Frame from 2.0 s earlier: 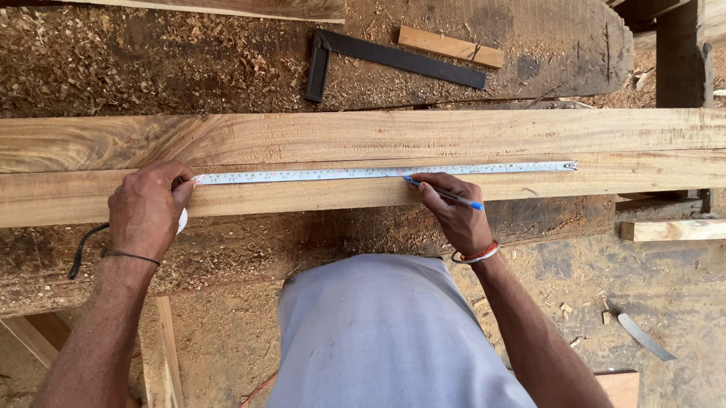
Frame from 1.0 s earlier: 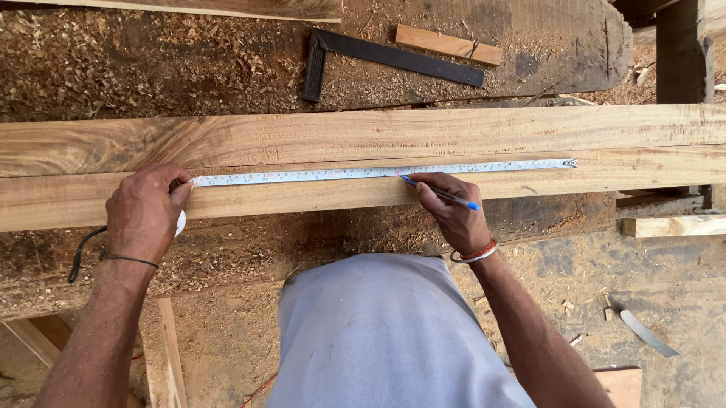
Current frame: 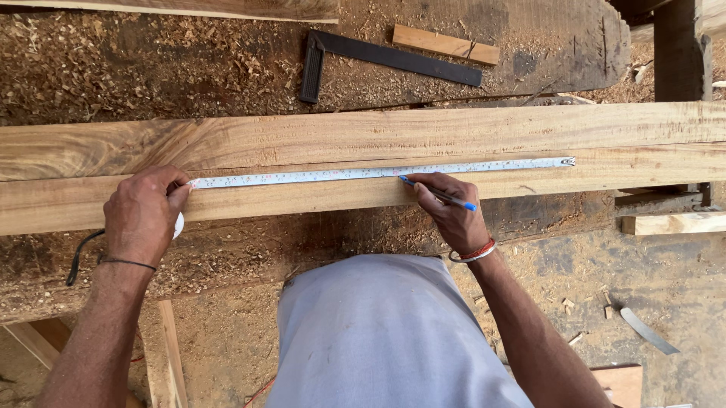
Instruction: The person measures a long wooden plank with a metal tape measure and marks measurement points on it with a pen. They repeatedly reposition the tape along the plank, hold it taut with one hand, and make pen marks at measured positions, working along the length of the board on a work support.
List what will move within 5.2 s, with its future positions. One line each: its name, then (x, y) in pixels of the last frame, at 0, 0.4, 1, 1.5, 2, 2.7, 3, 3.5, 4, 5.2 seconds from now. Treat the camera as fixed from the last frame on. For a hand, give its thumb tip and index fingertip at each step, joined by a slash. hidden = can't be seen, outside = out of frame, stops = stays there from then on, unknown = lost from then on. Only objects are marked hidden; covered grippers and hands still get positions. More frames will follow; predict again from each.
blue ballpoint pen: (438, 193) (438, 193) (439, 192) (440, 191) (472, 182) (447, 180) (441, 179) (434, 179) stops
right hand: (418, 187)/(409, 179) (418, 186)/(409, 179) (418, 187)/(410, 179) (419, 186)/(410, 178) (452, 166)/(444, 155) (429, 171)/(431, 165) (425, 170)/(426, 165) (419, 170)/(420, 166) (417, 170)/(418, 165) unknown

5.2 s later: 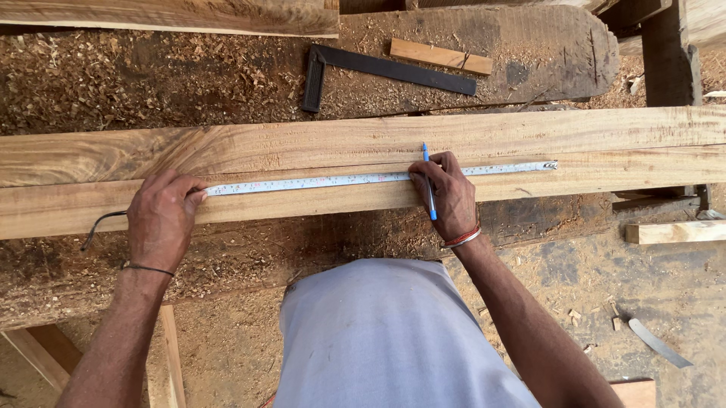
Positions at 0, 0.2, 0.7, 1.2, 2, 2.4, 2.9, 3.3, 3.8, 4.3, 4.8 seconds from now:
blue ballpoint pen: (429, 182) (429, 182) (433, 182) (451, 194) (436, 194) (441, 192) (442, 192) (444, 194) (461, 196) (440, 193) (442, 194)

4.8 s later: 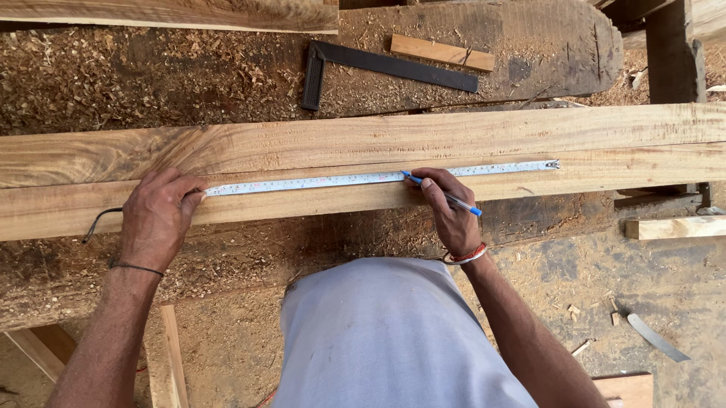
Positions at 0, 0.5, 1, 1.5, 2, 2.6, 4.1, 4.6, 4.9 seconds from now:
right hand: (426, 180)/(414, 173) (426, 182)/(414, 174) (424, 184)/(412, 177) (416, 191)/(405, 182) stops

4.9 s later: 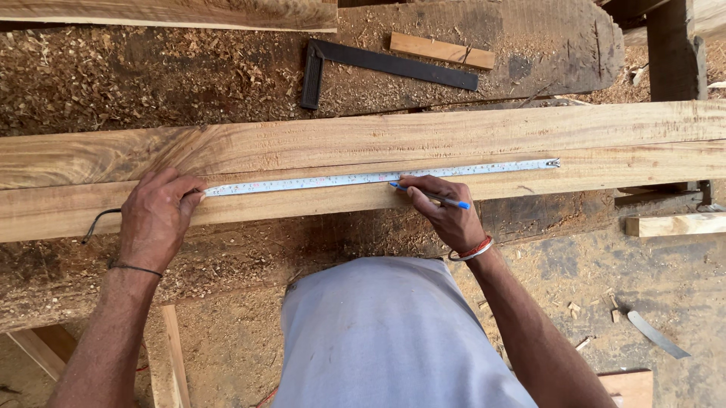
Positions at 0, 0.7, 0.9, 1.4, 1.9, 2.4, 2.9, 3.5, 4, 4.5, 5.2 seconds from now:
blue ballpoint pen: (430, 195) (430, 195) (434, 195) (500, 198) (641, 189) (596, 163) (576, 160) (586, 162) stops
right hand: (412, 191)/(404, 183) (412, 191)/(403, 183) (415, 190)/(404, 186) (494, 175)/(465, 194) (644, 161)/(616, 160) (575, 158)/(572, 156) (555, 161)/(553, 155) stops

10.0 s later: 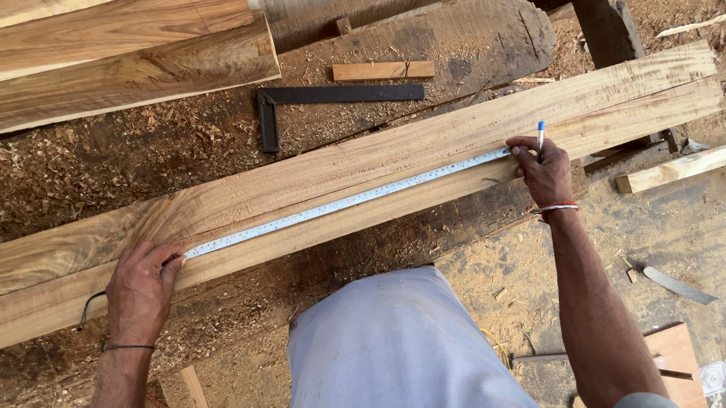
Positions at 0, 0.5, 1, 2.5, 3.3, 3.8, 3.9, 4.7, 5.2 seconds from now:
white tape measure: (340, 204) (340, 204) (341, 205) (327, 212) (349, 205) (349, 202) (349, 202) (364, 197) (364, 196)
blue ballpoint pen: (540, 142) (540, 141) (541, 142) (524, 184) (544, 130) (547, 126) (548, 126) (556, 127) (555, 127)
left hand: (183, 264)/(181, 255) (184, 265)/(182, 255) (184, 263)/(182, 255) (170, 262)/(166, 250) (188, 259)/(189, 247) (189, 253)/(191, 240) (192, 254)/(192, 242) (205, 252)/(202, 244) (207, 251)/(205, 247)
right hand: (514, 149)/(510, 143) (514, 150)/(510, 142) (515, 149)/(510, 143) (518, 176)/(512, 176) (528, 145)/(525, 149) (529, 141)/(524, 143) (529, 140)/(524, 142) (535, 140)/(530, 140) (534, 141)/(530, 141)

